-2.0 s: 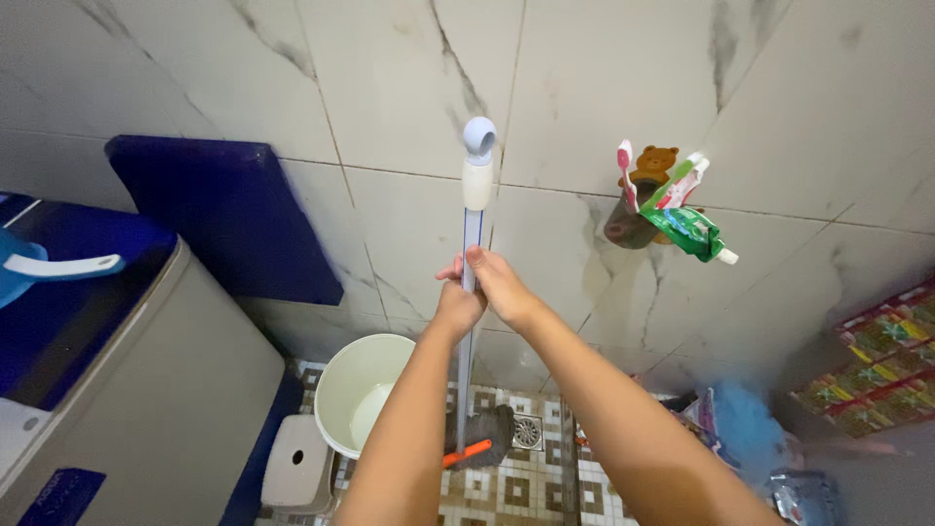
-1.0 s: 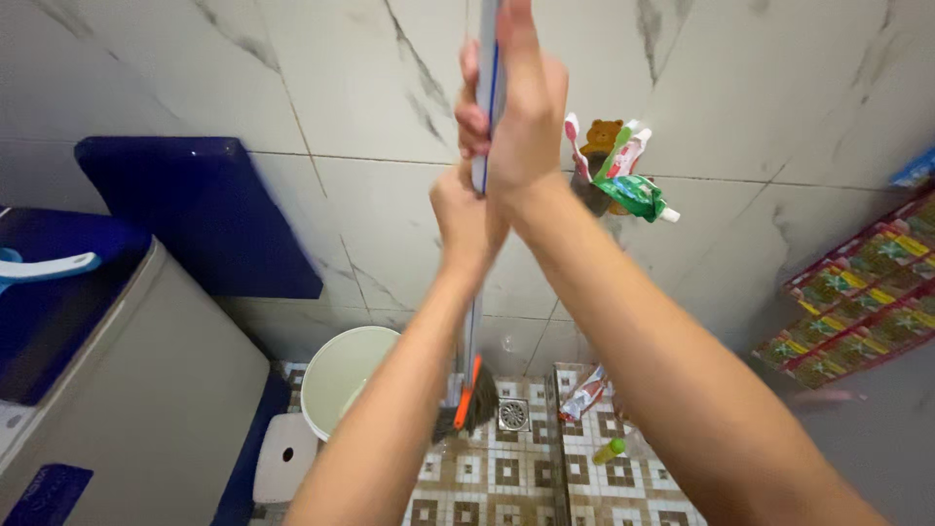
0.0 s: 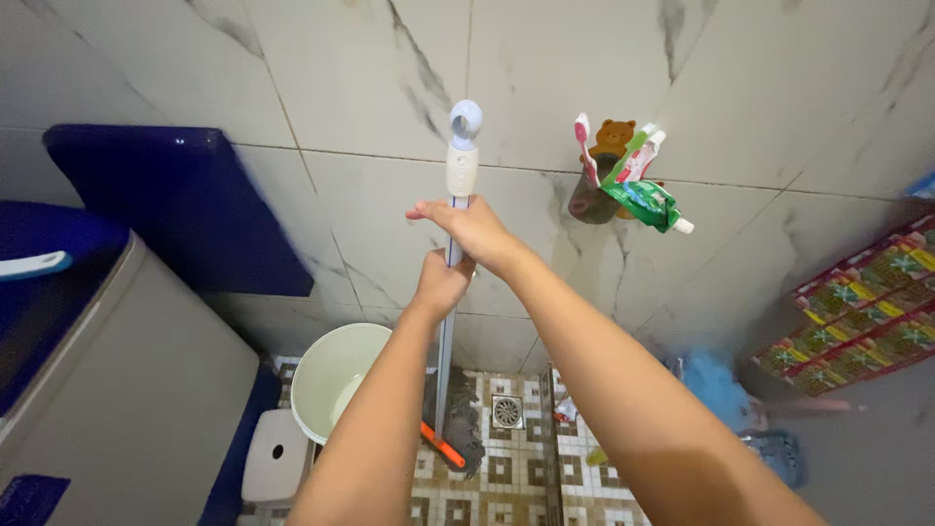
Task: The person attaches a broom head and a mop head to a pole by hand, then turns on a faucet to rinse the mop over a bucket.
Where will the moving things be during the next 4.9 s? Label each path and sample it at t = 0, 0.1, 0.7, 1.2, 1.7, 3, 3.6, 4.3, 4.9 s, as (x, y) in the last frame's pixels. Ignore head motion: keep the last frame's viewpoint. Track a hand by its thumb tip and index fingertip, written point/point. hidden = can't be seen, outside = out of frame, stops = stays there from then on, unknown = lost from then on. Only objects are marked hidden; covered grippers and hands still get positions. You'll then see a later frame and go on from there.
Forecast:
string mop with orange head and pale blue pole: (449, 321) (447, 322) (447, 324) (472, 290) (527, 239) (450, 336) (448, 297) (447, 332) (455, 340)
left hand: (476, 251)/(470, 272) (475, 250)/(470, 271) (471, 263)/(468, 281) (510, 246)/(491, 252) (568, 209)/(548, 233) (471, 289)/(466, 306) (472, 189)/(456, 220) (465, 292)/(457, 306) (480, 298)/(476, 311)
right hand: (423, 207)/(414, 216) (422, 207)/(413, 215) (419, 218)/(408, 221) (461, 137)/(459, 145) (570, 38)/(572, 112) (405, 215)/(425, 239) (366, 82)/(445, 116) (402, 231)/(395, 240) (419, 241)/(398, 240)

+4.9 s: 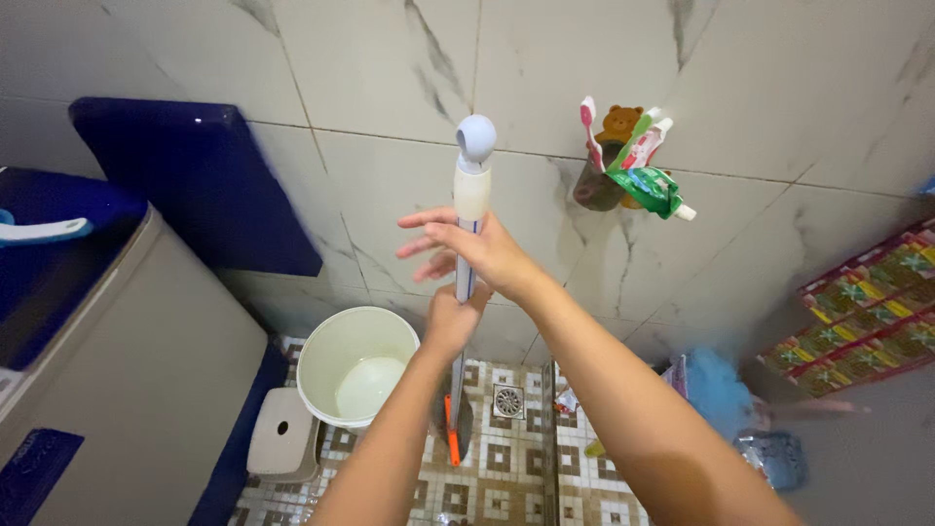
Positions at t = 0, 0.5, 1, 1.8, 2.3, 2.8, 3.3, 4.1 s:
string mop with orange head and pale blue pole: (462, 329) (494, 241) (482, 288) (463, 334) (491, 219) (457, 314) (454, 305) (451, 280)
left hand: (489, 288)/(484, 301) (533, 213)/(513, 249) (507, 267)/(494, 289) (481, 308)/(477, 322) (515, 203)/(505, 231) (469, 233)/(457, 233) (459, 233)/(460, 240) (463, 247)/(458, 244)
right hand: (430, 227)/(409, 225) (495, 20)/(469, 51) (441, 144)/(444, 188) (411, 229)/(410, 247) outside/(496, 19) (405, 207)/(418, 207) (441, 238)/(427, 221) (468, 248)/(466, 251)

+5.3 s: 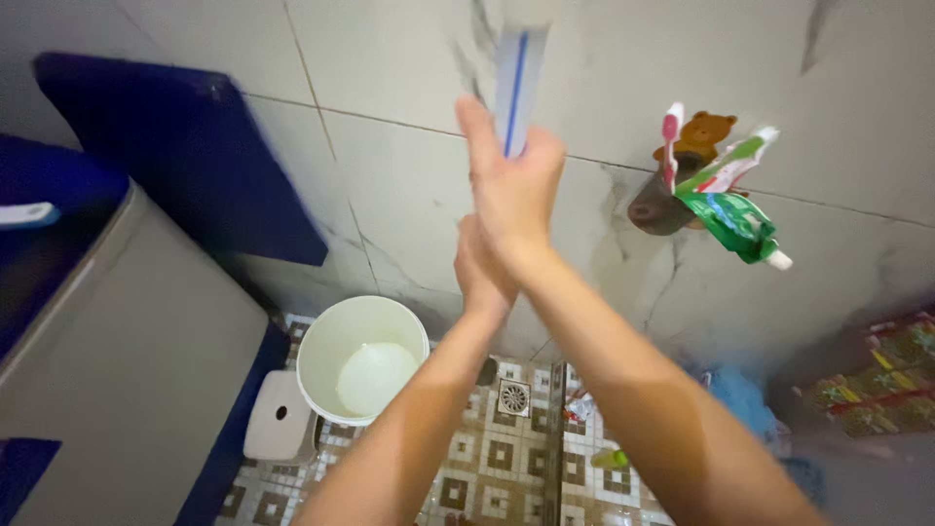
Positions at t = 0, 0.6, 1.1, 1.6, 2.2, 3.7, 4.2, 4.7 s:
string mop with orange head and pale blue pole: (497, 234) (442, 317) (445, 322) (459, 294) (449, 289) (455, 330) (487, 327) (559, 350)
white lever handle of yellow faucet: hidden hidden (484, 244) (488, 248) (476, 254) (509, 265) stops
left hand: (522, 221)/(508, 230) (466, 291)/(453, 304) (472, 297)/(462, 286) (478, 248)/(479, 241) (465, 230)/(464, 225) (474, 310)/(471, 308) (486, 350)/(485, 334) (546, 378)/(534, 351)
right hand: (461, 106)/(480, 158) (389, 277)/(417, 276) (445, 303)/(415, 263) (476, 262)/(474, 238) (480, 270)/(481, 256) (472, 321)/(438, 278) (498, 248)/(488, 270) (785, 155)/(851, 135)

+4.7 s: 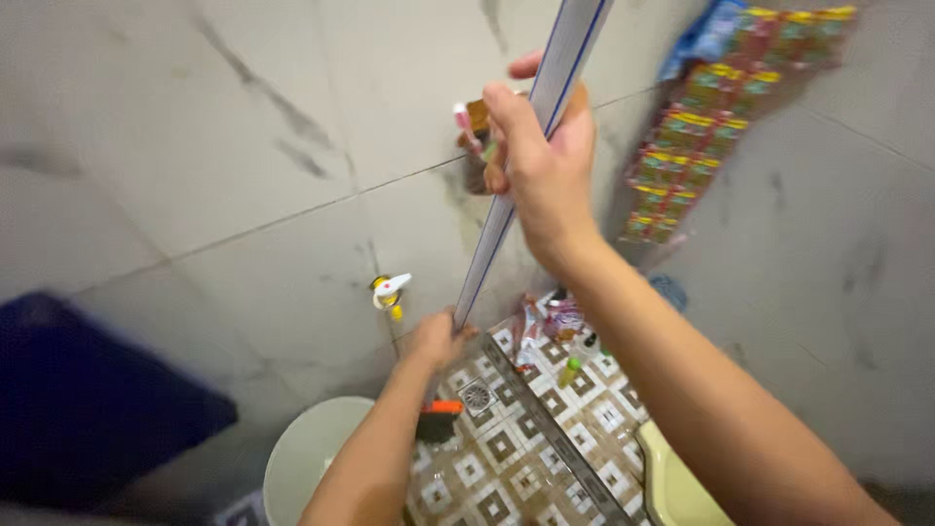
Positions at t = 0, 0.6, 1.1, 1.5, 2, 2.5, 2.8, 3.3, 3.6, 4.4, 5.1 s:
string mop with orange head and pale blue pole: (470, 292) (599, 334) (747, 359) (691, 346) (680, 379) (838, 375) outside outside outside outside outside
left hand: (478, 331)/(457, 322) (645, 307)/(629, 298) outside (749, 267)/(746, 282) (554, 343)/(566, 374) (585, 458)/(584, 484) (688, 422)/(667, 443) outside outside outside unknown
right hand: (493, 95)/(512, 72) (633, 312)/(605, 330) (694, 408)/(665, 421) (724, 391)/(715, 387) (828, 353)/(825, 347) outside outside outside outside outside unknown

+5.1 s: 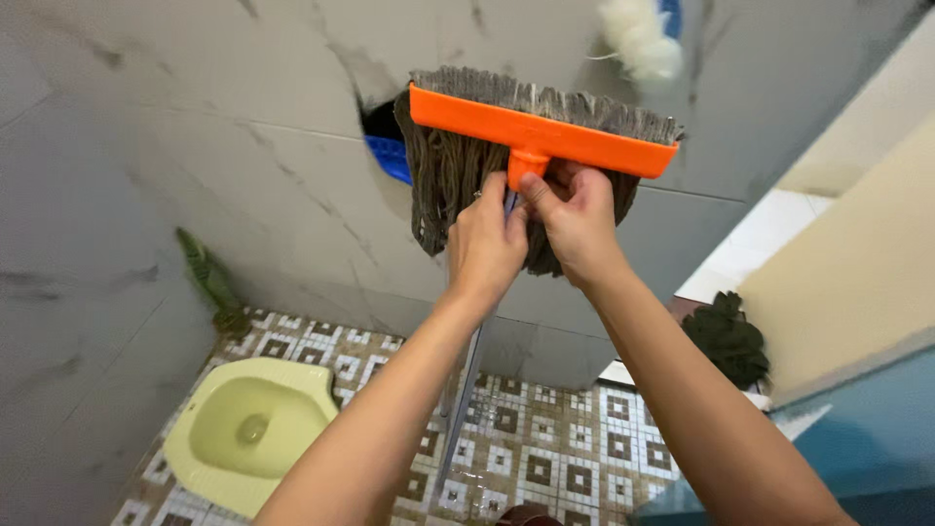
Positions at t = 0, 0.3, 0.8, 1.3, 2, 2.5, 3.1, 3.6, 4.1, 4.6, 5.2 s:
string mop with orange head and pale blue pole: (489, 289) (548, 262) (572, 286) (574, 294) (581, 282) (570, 283) (578, 281) (589, 285) (586, 278) (594, 273) (594, 273)
left hand: (519, 206)/(504, 180) (566, 191)/(555, 170) (577, 204)/(561, 182) (574, 211)/(554, 199) (582, 216)/(562, 195) (567, 228)/(550, 226) (571, 232)/(557, 226) (582, 250)/(559, 236) (577, 251)/(557, 225) (545, 259)/(525, 232) (308, 315)/(253, 281)
right hand: (523, 176)/(524, 158) (574, 168)/(575, 145) (584, 178)/(579, 162) (579, 181)/(573, 169) (586, 180)/(591, 171) (578, 182)/(585, 174) (583, 181)/(589, 170) (593, 195)/(611, 177) (590, 205)/(615, 183) (618, 221)/(655, 203) (330, 277)/(335, 222)

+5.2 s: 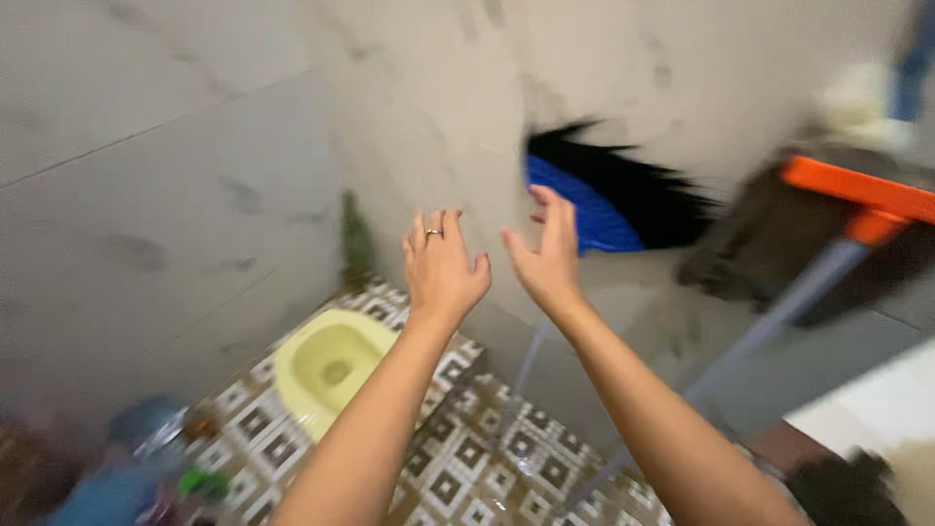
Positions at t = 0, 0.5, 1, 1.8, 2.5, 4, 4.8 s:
left hand: (479, 259)/(452, 215) outside outside outside outside outside unknown
right hand: (509, 235)/(534, 191) outside outside outside outside outside unknown

